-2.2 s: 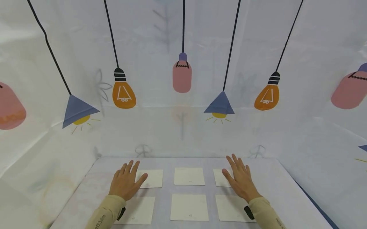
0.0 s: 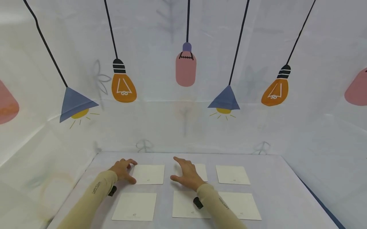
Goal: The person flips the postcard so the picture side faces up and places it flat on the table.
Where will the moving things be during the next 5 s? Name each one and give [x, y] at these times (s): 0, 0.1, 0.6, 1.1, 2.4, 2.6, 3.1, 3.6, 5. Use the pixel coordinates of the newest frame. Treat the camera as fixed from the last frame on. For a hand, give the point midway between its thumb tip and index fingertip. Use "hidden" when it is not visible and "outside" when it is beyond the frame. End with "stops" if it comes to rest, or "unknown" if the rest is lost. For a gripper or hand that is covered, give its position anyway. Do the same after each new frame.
right hand: [172, 169] [170, 168] [164, 168] [163, 170] [158, 173] [158, 172] [157, 171] [158, 177] [159, 180]

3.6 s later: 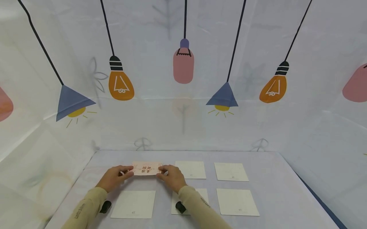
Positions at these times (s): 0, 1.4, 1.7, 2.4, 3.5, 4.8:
left hand: [132, 174] [132, 175] [129, 179] [122, 201] [122, 204] [122, 198]
right hand: [157, 175] [158, 178] [157, 180] [152, 191] [149, 201] [149, 203]

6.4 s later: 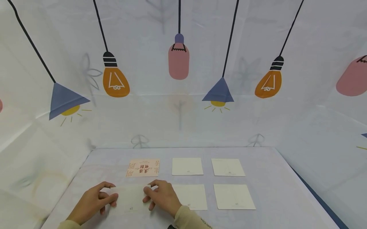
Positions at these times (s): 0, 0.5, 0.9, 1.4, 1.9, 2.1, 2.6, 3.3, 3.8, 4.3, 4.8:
white postcard with large blue characters: [130, 200] [130, 201] [129, 198] [131, 191] [132, 190] [132, 193] [132, 196] [132, 196] [135, 197] stops
left hand: [115, 194] [112, 194] [112, 196] [112, 200] [115, 204] [115, 205] [116, 209] [116, 209] [119, 203] [132, 196] [150, 193]
right hand: [143, 192] [142, 194] [141, 195] [142, 198] [143, 202] [143, 203] [142, 207] [141, 208] [146, 201] [158, 194] [172, 191]

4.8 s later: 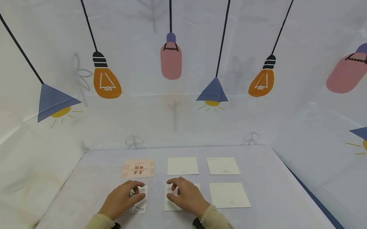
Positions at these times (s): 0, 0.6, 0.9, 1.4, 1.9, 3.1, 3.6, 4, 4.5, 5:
white postcard with four blue circles: [174, 201] [174, 201] [174, 201] [186, 197] [186, 197] [186, 200] [187, 198] [187, 191] [185, 190] [185, 194]
left hand: [144, 195] [161, 192] [169, 194] [171, 197] [170, 193] [170, 192] [169, 191] [170, 189] [171, 195] [171, 201]
right hand: [167, 192] [184, 188] [193, 188] [198, 192] [199, 195] [201, 190] [201, 192] [201, 188] [199, 196] [198, 202]

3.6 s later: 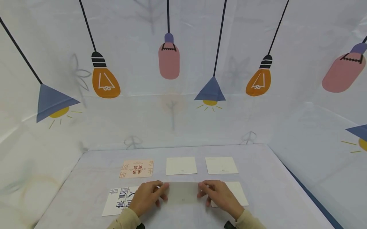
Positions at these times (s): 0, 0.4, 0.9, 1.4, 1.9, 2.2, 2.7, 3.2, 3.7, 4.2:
white postcard with four blue circles: [183, 193] [183, 186] [181, 185] [181, 190] stops
left hand: [168, 190] [168, 188] [169, 195] [169, 200] [169, 203] [169, 203] [168, 203] [171, 197] [185, 191] [205, 194]
right hand: [199, 191] [199, 187] [197, 194] [196, 201] [197, 202] [195, 204] [196, 205] [201, 198] [213, 192] [226, 189]

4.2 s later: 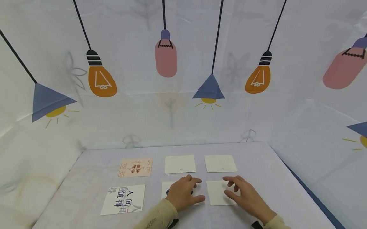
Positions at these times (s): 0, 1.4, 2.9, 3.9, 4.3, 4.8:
red postcard with white characters: [223, 193] [227, 190] [227, 191] [228, 186] [227, 184] [228, 188]
left hand: [204, 193] [212, 193] [216, 186] [218, 185] [220, 190] [221, 197]
right hand: [225, 188] [239, 189] [244, 185] [245, 185] [246, 190] [246, 196]

